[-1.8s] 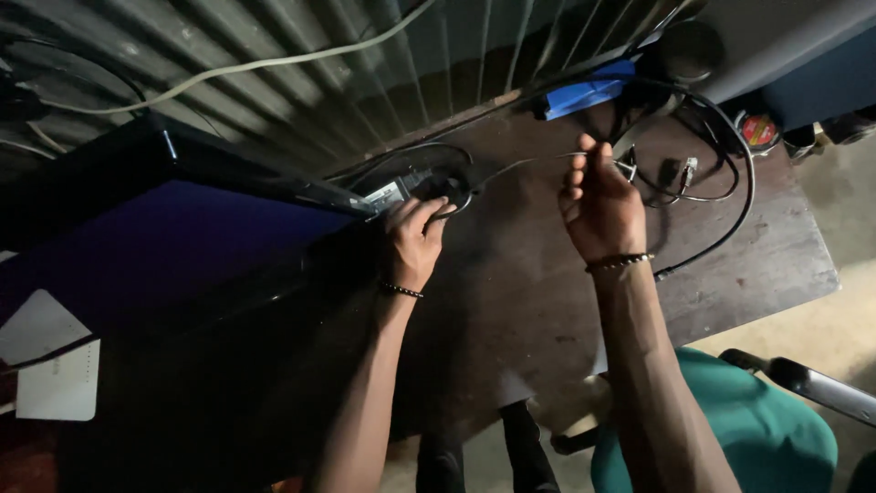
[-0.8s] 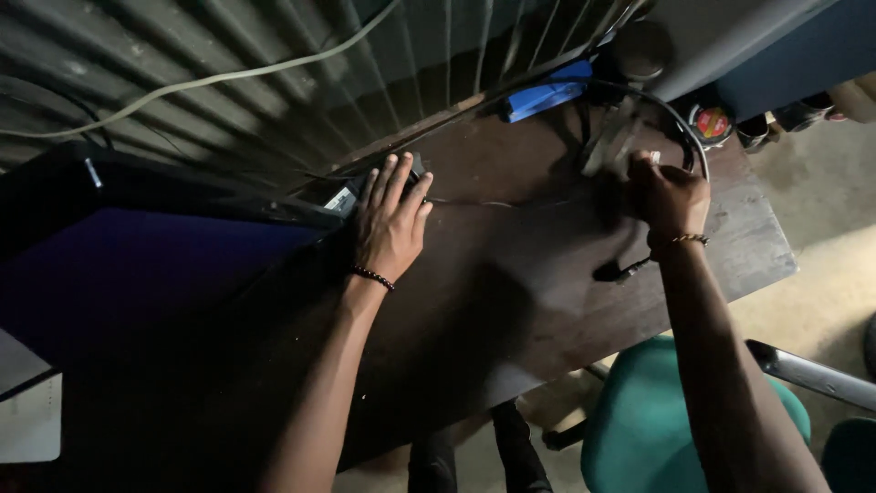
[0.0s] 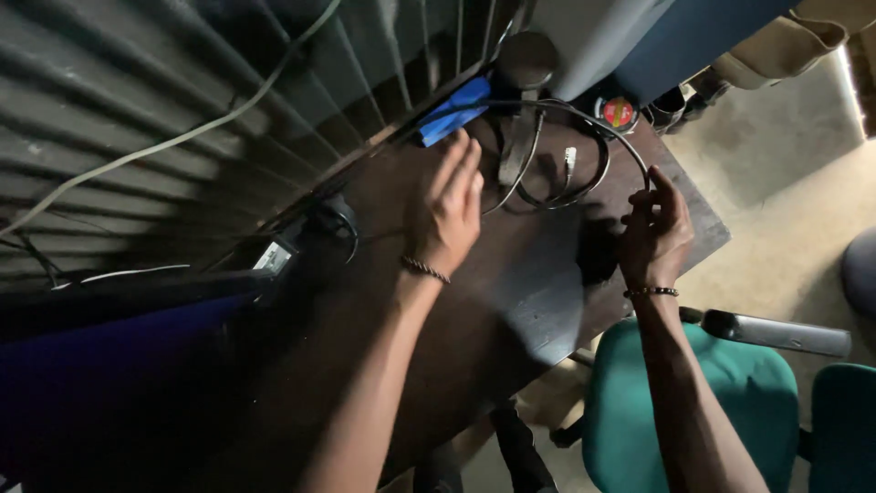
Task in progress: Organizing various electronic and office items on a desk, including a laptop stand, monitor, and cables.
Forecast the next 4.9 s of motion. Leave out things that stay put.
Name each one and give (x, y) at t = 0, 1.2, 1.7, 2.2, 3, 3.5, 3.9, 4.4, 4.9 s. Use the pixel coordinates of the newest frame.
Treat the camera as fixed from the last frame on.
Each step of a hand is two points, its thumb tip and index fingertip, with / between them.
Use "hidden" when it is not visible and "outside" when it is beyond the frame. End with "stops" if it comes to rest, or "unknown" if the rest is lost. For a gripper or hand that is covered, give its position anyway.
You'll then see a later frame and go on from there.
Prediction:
thick black cable: (589, 118) (590, 67) (579, 57) (571, 82) (571, 98) (564, 111) (562, 136) stops
left hand: (478, 178)/(475, 144) (461, 74)/(462, 70) (508, 63)/(501, 45) (550, 90)/(527, 37) (560, 93)/(552, 48) (552, 90)/(550, 61) (568, 163)/(570, 134) (559, 211)/(561, 191) (481, 312)/(482, 295)
right hand: (642, 197)/(652, 169) (611, 159)/(634, 119) (594, 139)/(613, 101) (592, 157)/(597, 118) (594, 146)/(593, 96) (585, 157)/(585, 111) (598, 175)/(599, 147) (575, 209)/(576, 186) (507, 331)/(501, 289)

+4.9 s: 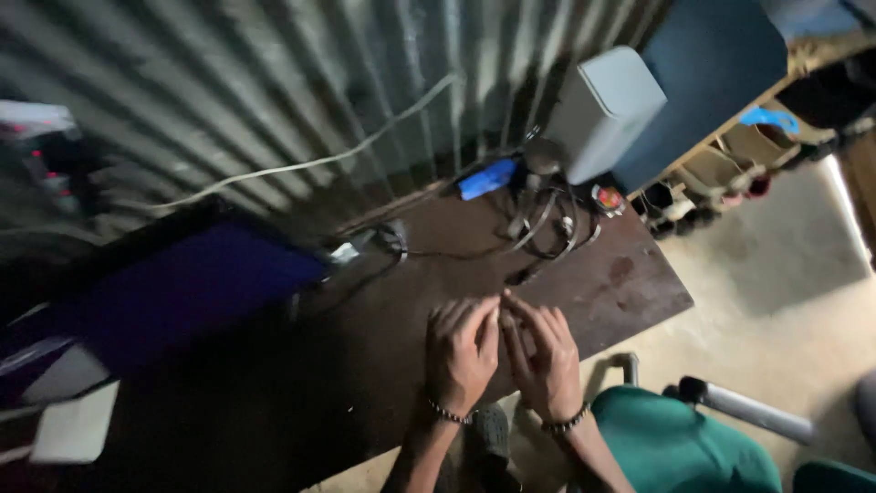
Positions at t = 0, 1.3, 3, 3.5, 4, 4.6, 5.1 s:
left hand: (492, 313)/(494, 301) outside outside outside outside outside outside
right hand: (509, 330)/(509, 296) outside outside outside outside outside outside

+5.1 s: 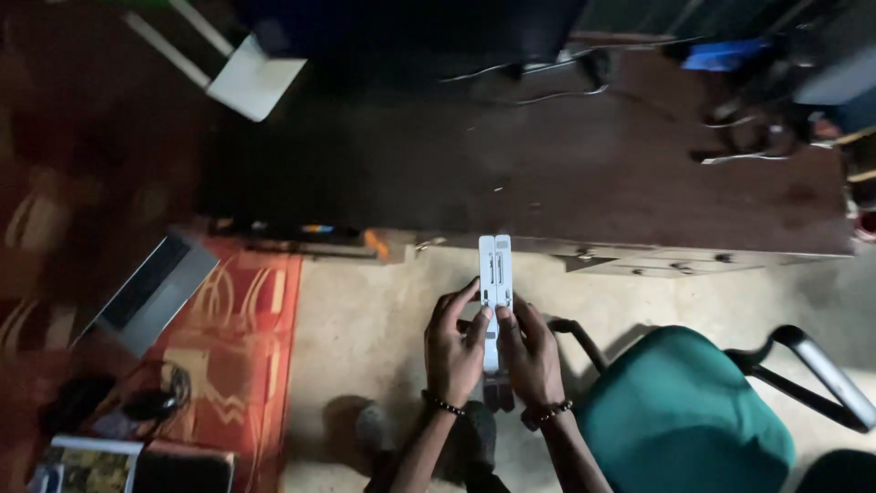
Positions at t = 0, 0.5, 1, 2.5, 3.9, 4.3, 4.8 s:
folding silver laptop stand: (495, 301) (598, 225) (620, 160) (616, 145) (601, 155) (605, 148) (597, 158)
left hand: (487, 309)/(475, 280) (576, 241)/(573, 221) (588, 177)/(593, 156) (569, 175)/(560, 166) (554, 185)/(543, 170) (561, 173)/(548, 159) (556, 194)/(538, 178)
right hand: (503, 310)/(505, 289) (588, 240)/(605, 218) (615, 179)/(611, 164) (636, 183)/(636, 167) (625, 172)/(622, 169) (628, 170)/(629, 163) (610, 187)/(617, 180)

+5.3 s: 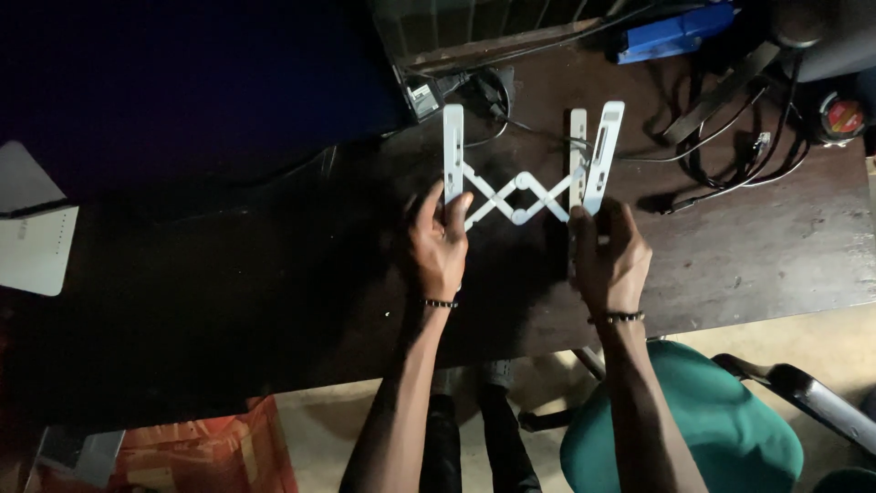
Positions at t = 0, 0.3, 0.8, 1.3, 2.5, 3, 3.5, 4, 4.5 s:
folding silver laptop stand: (521, 199) (528, 177) (526, 168) (529, 162) (551, 166) (540, 165) (588, 151) stops
left hand: (465, 201)/(449, 184) (470, 183)/(452, 164) (469, 195)/(455, 179) (474, 182)/(451, 146) (494, 185)/(486, 144) (484, 197)/(472, 152) (495, 245)/(504, 230) (360, 335)/(372, 300) outside
right hand: (583, 207)/(590, 205) (588, 188)/(602, 182) (580, 189)/(611, 150) (589, 183)/(616, 146) (609, 192)/(634, 159) (589, 208)/(613, 168) (580, 222)/(583, 198) (457, 336)/(433, 321) (283, 492)/(267, 447)

